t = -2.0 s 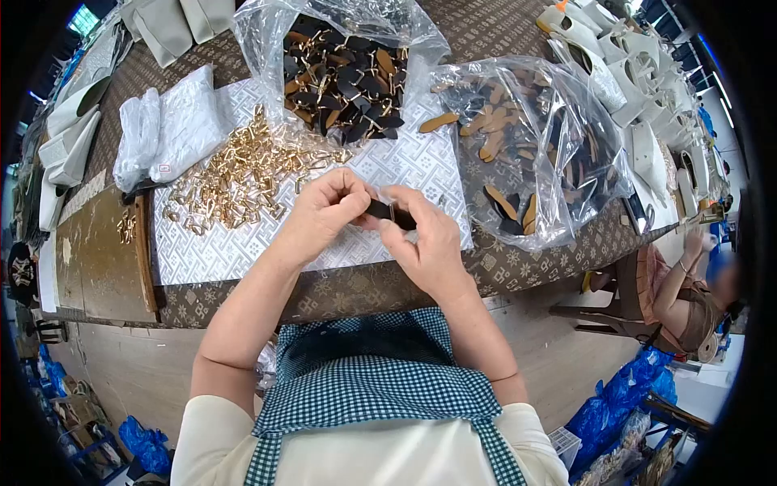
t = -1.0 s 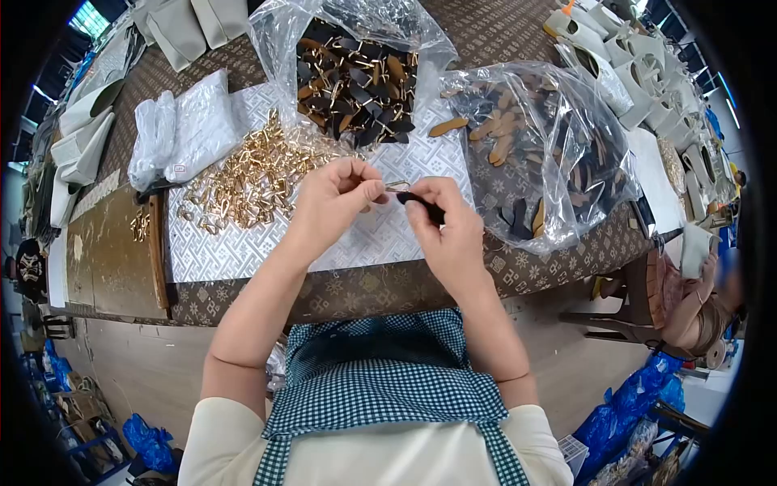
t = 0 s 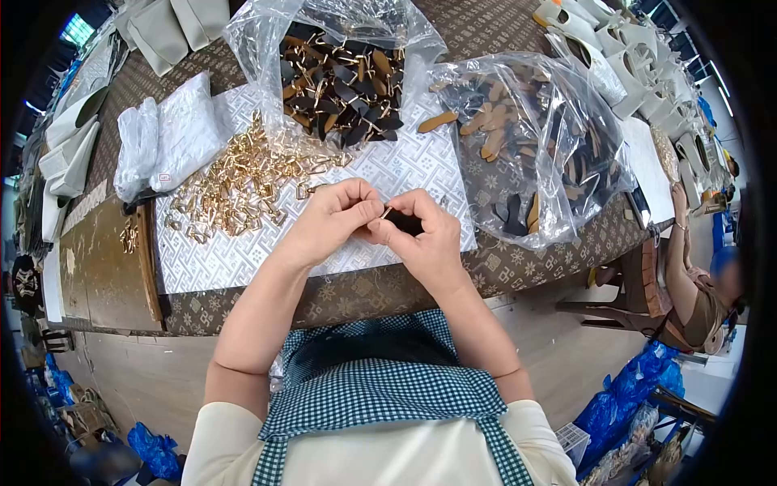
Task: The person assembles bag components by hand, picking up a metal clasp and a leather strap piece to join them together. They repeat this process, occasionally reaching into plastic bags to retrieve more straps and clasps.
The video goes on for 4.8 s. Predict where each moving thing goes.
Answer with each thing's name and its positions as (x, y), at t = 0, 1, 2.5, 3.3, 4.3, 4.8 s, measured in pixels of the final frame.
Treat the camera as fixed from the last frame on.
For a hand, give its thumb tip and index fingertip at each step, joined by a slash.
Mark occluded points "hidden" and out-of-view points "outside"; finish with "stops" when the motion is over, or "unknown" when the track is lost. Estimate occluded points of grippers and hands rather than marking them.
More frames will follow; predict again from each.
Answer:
black leather strap: hidden (514, 208) (408, 201) (402, 218) hidden hidden
gold metal clasp: (307, 190) (307, 190) (389, 190) (387, 209) hidden hidden
left hand: (378, 202)/(377, 209) (316, 175)/(310, 164) (377, 192)/(381, 185) (383, 205)/(380, 213) (320, 123)/(316, 80) (316, 195)/(303, 191)
right hand: (379, 223)/(393, 207) (509, 204)/(519, 200) (396, 202)/(398, 177) (380, 224)/(390, 203) (507, 212)/(513, 209) (487, 210)/(497, 207)

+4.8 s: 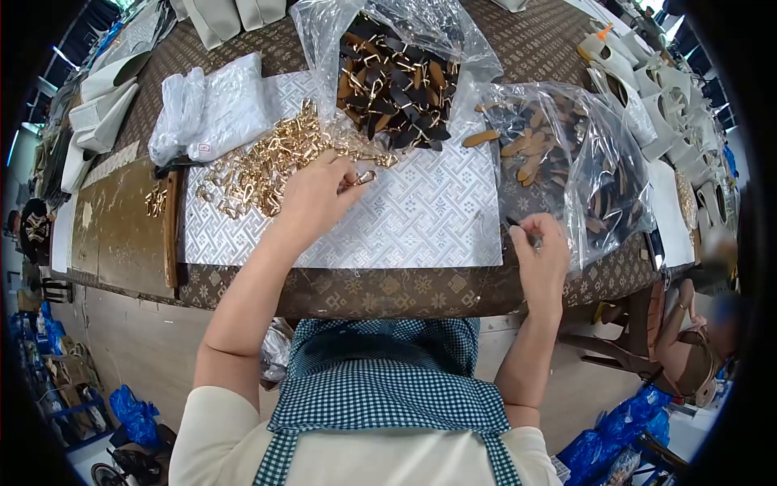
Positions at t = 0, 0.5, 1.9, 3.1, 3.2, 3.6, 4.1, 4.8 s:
clear plastic bag of leather straps: (566, 170) (566, 170) (566, 170) (601, 165) (601, 164) (594, 172) (569, 168) (563, 170)
black leather strap: (524, 231) (423, 201) (439, 229) hidden hidden hidden hidden hidden
gold metal clasp: (361, 179) (410, 190) (423, 222) hidden hidden hidden hidden hidden
left hand: (359, 190)/(346, 185) (405, 182)/(404, 184) (404, 199)/(402, 207) (579, 180)/(593, 161) (600, 178)/(615, 151) (587, 191)/(609, 177) (559, 211)/(569, 186) (363, 193)/(364, 186)
right hand: (517, 230)/(527, 228) (428, 205)/(431, 196) (419, 231)/(439, 219) (596, 183)/(603, 182) (595, 183)/(604, 181) (603, 175)/(604, 170) (610, 182)/(603, 181) (477, 191)/(477, 176)

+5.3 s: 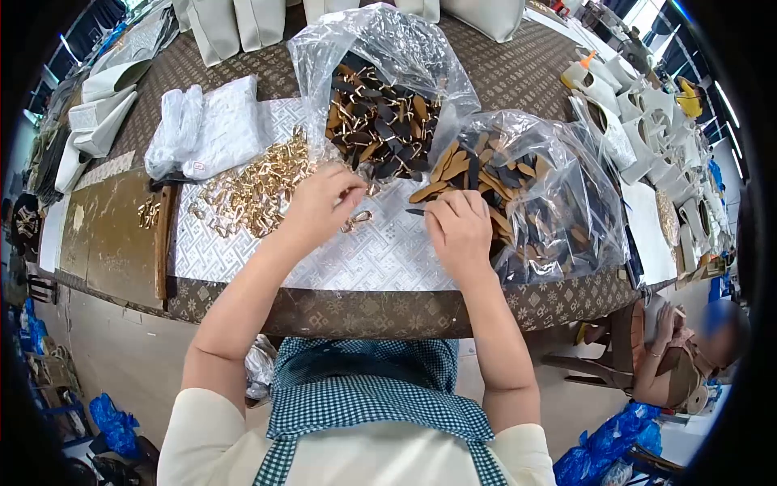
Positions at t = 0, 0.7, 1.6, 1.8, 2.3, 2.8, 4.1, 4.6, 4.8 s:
black leather strap: (419, 211) (435, 151) (438, 148) (439, 147) (437, 149) (450, 156) hidden hidden hidden
left hand: (359, 194)/(360, 187) (402, 120)/(416, 114) (385, 133)/(411, 113) (331, 90)/(363, 76) (377, 163)/(381, 160) (351, 235)/(340, 221) (411, 177)/(409, 178) stops
right hand: (431, 214)/(433, 209) (428, 146)/(431, 147) (445, 150)/(449, 148) (448, 150)/(449, 149) (444, 151)/(447, 150) (454, 160)/(453, 159) (305, 200)/(306, 190) (299, 204)/(298, 193) (307, 200)/(307, 188)

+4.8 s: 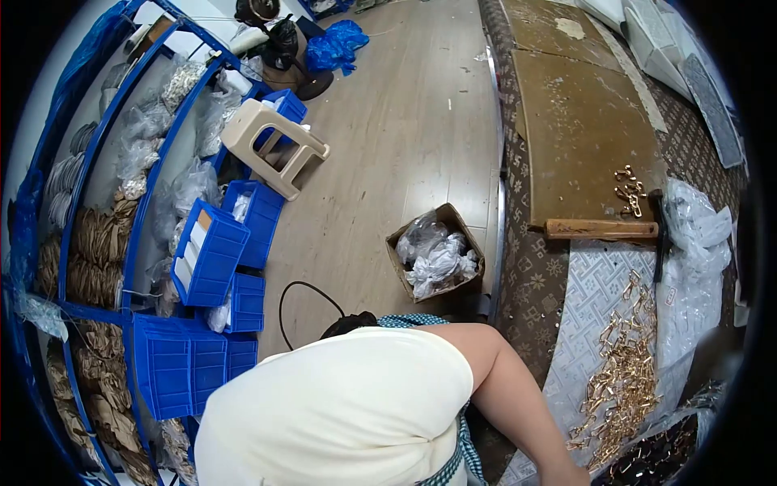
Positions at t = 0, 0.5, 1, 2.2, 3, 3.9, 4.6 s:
left hand: outside outside outside/(621, 485) outside outside outside (579, 477)/(586, 472)
right hand: (599, 432)/(608, 434) outside outside outside outside outside outside

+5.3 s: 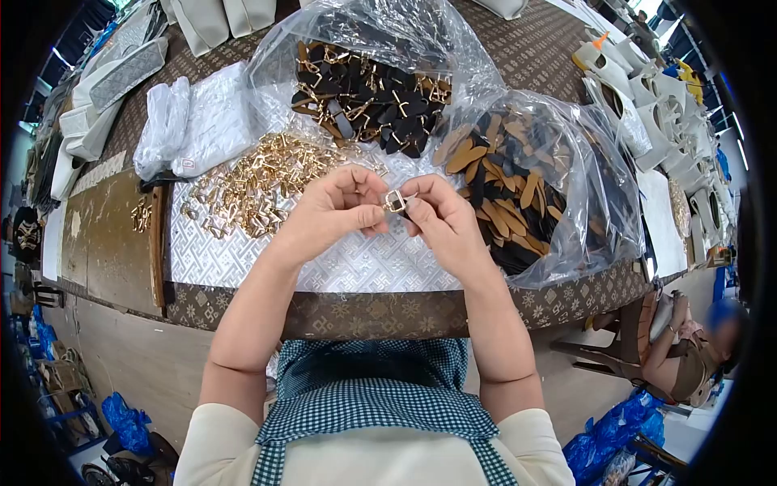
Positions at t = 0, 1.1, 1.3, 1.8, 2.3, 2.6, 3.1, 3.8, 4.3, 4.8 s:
black leather strap: (412, 204) (410, 200) (368, 94) hidden hidden hidden hidden hidden hidden hidden
gold metal clasp: (393, 202) (408, 198) (378, 85) hidden hidden hidden hidden hidden hidden hidden
black leather strap: hidden hidden hidden (459, 188) (435, 183) (416, 195) (414, 208) (413, 210) (416, 207) (403, 160)
gold metal clasp: hidden hidden hidden hidden (370, 164) (386, 183) (402, 206) (399, 205) (409, 203) (402, 159)
left hand: (378, 209)/(384, 193) (376, 175)/(373, 184) (355, 103)/(357, 100) (380, 183)/(372, 176) (372, 197)/(369, 193) (382, 191)/(378, 195) (398, 200)/(399, 193) (393, 193)/(394, 201) (394, 189)/(389, 199) (380, 150)/(373, 160)
right hand: (409, 202)/(401, 198) (409, 208)/(419, 185) (476, 168)/(479, 147) (450, 181)/(451, 179) (434, 186)/(428, 175) (416, 200)/(417, 192) (416, 206)/(414, 200) (393, 215)/(402, 199) (404, 208)/(413, 189) (418, 199)/(433, 156)

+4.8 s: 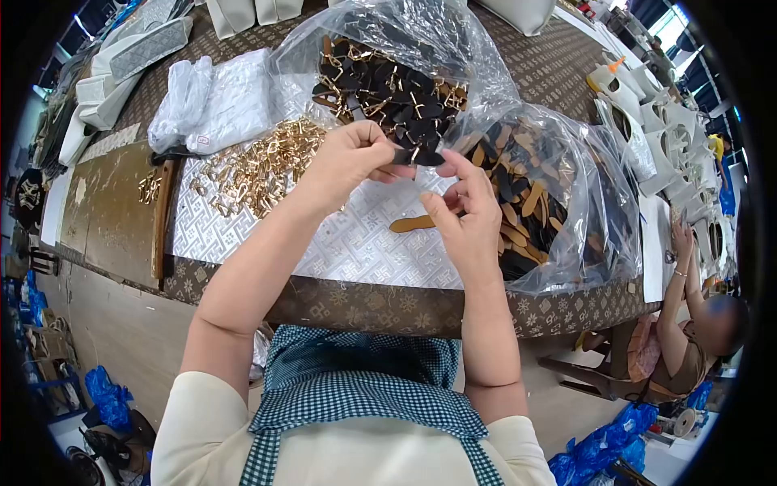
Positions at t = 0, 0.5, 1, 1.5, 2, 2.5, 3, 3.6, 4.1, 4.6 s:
tan and black leather strap: (413, 224) (412, 223) (417, 194) (425, 201) (416, 211) (417, 194) hidden hidden hidden hidden
gold metal clasp: hidden (334, 200) (391, 191) (398, 201) (404, 209) (416, 194) hidden hidden hidden hidden
black leather strap: hidden hidden hidden hidden hidden hidden (449, 213) (405, 225) (396, 191) (408, 205)
gold metal clasp: hidden hidden hidden hidden hidden hidden (319, 177) (352, 191) (370, 175) (388, 192)
left hand: (395, 145)/(387, 153) (348, 170)/(344, 160) (381, 193)/(380, 175) (392, 191)/(394, 191) (393, 204)/(390, 213) (388, 180)/(387, 188) (313, 184)/(317, 166) (361, 196)/(353, 187) (350, 171)/(360, 154) (386, 196)/(383, 192)
right hand: (427, 195)/(444, 156) (414, 226)/(418, 209) (420, 197)/(425, 197) (408, 208)/(419, 182) (395, 222)/(400, 199) (412, 211)/(431, 173) (468, 204)/(471, 184) (411, 234)/(416, 216) (404, 194)/(403, 191) (393, 205)/(401, 182)

